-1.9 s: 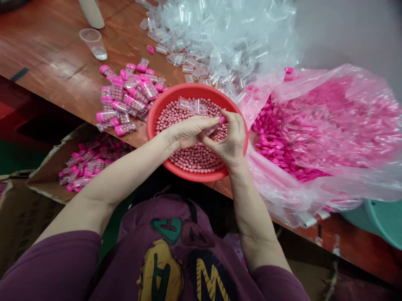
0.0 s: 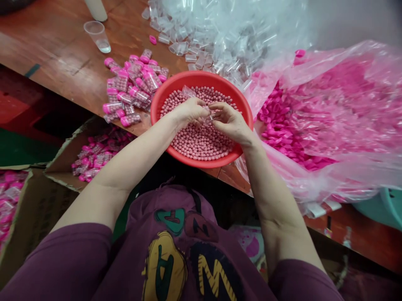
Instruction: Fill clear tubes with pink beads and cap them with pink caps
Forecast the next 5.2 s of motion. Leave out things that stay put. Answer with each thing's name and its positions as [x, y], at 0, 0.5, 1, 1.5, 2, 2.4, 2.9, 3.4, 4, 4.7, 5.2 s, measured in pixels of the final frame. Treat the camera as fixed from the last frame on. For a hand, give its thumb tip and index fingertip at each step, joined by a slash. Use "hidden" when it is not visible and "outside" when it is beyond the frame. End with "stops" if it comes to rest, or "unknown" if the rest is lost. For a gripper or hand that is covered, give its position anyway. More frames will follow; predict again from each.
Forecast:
clear plastic tube: [208, 115] [208, 119] [203, 114] [215, 107] [212, 108] [208, 105] [210, 109] [211, 106] [210, 118] [211, 116] [208, 119]
left hand: [212, 116]/[210, 107] [211, 111]/[207, 112] [201, 86]/[200, 91] [209, 109]/[214, 106] [211, 116]/[217, 110] [213, 103]/[212, 101] [215, 96]/[211, 104] [216, 101]/[214, 104] [212, 116]/[213, 116] [211, 122]/[213, 116] [213, 116]/[212, 116]
right hand: [210, 125]/[205, 110] [210, 124]/[207, 118] [200, 132]/[199, 126] [204, 110]/[217, 96] [211, 114]/[218, 110] [223, 123]/[221, 122] [248, 123]/[250, 122] unknown

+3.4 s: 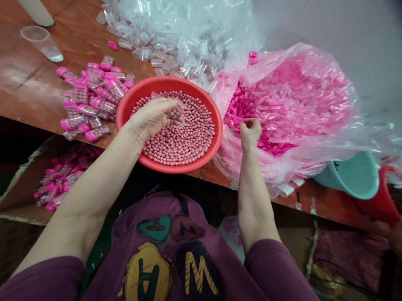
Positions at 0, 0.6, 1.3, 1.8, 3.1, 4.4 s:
clear plastic tube: [175, 111] [178, 121] [179, 119] [178, 123] [185, 131] [187, 130]
pink flip cap: hidden hidden hidden [182, 105] [195, 122] [189, 121]
left hand: [183, 104]/[182, 107] [182, 119]/[182, 119] [182, 125]/[183, 119] [183, 119]/[181, 119] [195, 124]/[190, 127] [188, 120]/[188, 128]

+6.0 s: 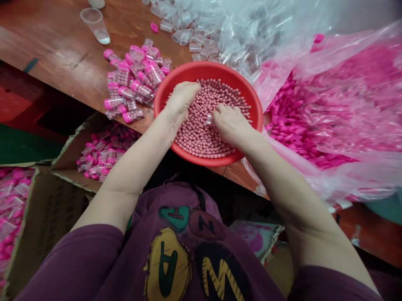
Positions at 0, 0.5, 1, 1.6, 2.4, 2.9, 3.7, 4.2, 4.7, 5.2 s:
clear plastic tube: hidden [212, 101] [217, 104] [215, 116] [215, 112] [217, 104] [216, 116] [227, 116] [226, 110] [221, 109]
pink flip cap: hidden hidden hidden hidden hidden hidden hidden [251, 104] [234, 102] [228, 99]
left hand: [201, 79]/[197, 78] [213, 84]/[209, 92] [219, 105]/[222, 104] [214, 112]/[217, 113] [217, 112]/[221, 108] [217, 99]/[221, 99] [224, 100]/[219, 108] [231, 114]/[230, 111] [232, 107]/[231, 104] [231, 102]/[225, 104]
right hand: [216, 121]/[210, 120] [200, 110]/[206, 97] [223, 98]/[219, 91] [221, 116]/[218, 110] [219, 107]/[219, 107] [228, 108]/[234, 109] [261, 126]/[263, 125] [251, 113]/[252, 96] [236, 102]/[226, 98] [229, 103]/[223, 92]

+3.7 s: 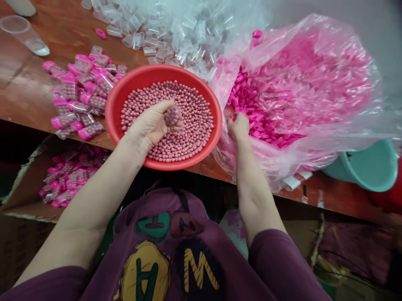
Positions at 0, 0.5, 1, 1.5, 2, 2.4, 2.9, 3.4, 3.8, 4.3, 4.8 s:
clear plastic tube: [173, 116] [183, 114] [180, 109] [176, 108] [175, 108] [176, 105] [173, 108] [175, 111] [168, 105] [177, 113] [176, 116]
pink flip cap: hidden [204, 99] [185, 99] [180, 98] [178, 97] [180, 94] [176, 97] [177, 99] [176, 93] [177, 100] [179, 105]
left hand: [178, 98]/[175, 107] [187, 111]/[186, 108] [185, 105]/[184, 102] [183, 100]/[178, 103] [183, 96]/[178, 102] [187, 93]/[181, 97] [178, 97]/[175, 98] [178, 100]/[176, 101] [172, 96]/[169, 96] [179, 105]/[176, 106] [187, 105]/[175, 112]
right hand: [228, 117]/[230, 116] [204, 108]/[204, 92] [185, 100]/[180, 97] [181, 101]/[176, 91] [180, 103]/[172, 89] [185, 100]/[179, 91] [167, 119]/[175, 89] [171, 115]/[175, 93] [187, 103]/[197, 90] [172, 118]/[179, 92] [172, 118]/[177, 105]

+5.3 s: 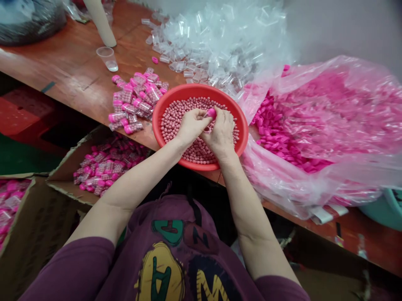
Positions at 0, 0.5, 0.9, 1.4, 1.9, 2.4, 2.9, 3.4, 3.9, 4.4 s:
clear plastic tube: hidden hidden hidden [206, 130] [205, 118] [207, 118] [197, 126] [208, 108] [208, 121] [202, 126]
left hand: [215, 117]/[211, 117] [215, 119]/[212, 120] [209, 108]/[206, 111] [186, 89]/[184, 86] [203, 122]/[206, 114] [203, 116]/[200, 116] [185, 99]/[186, 98] [204, 108]/[207, 106] [210, 118]/[211, 117] [204, 123]/[208, 122]
right hand: [202, 125]/[211, 107] [202, 125]/[206, 118] [200, 122]/[209, 105] [202, 136]/[202, 128] [206, 124]/[206, 115] [202, 122]/[202, 114] [198, 131]/[191, 127] [201, 115]/[208, 97] [206, 126]/[211, 118] [202, 130]/[210, 122]

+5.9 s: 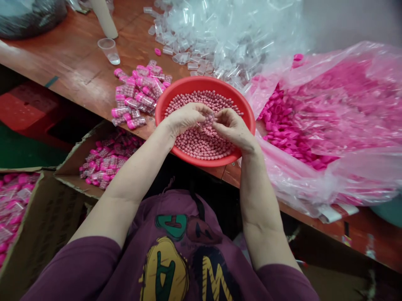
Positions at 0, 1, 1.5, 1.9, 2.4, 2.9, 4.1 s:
clear plastic tube: [209, 121] [213, 117] [212, 119] [217, 119] [211, 110] stops
pink flip cap: hidden hidden [259, 131] [266, 120] [224, 98] [215, 100] [214, 102]
left hand: [205, 123]/[213, 115] [217, 108]/[217, 110] [218, 109]/[218, 111] [227, 114]/[225, 112] [221, 105]/[219, 100] [219, 100]/[216, 102] [221, 104]/[221, 105]
right hand: [209, 125]/[215, 120] [296, 121]/[295, 120] [256, 132]/[256, 124] [272, 124]/[277, 119] [228, 108]/[227, 97] [219, 105]/[219, 106] [216, 103]/[213, 102]

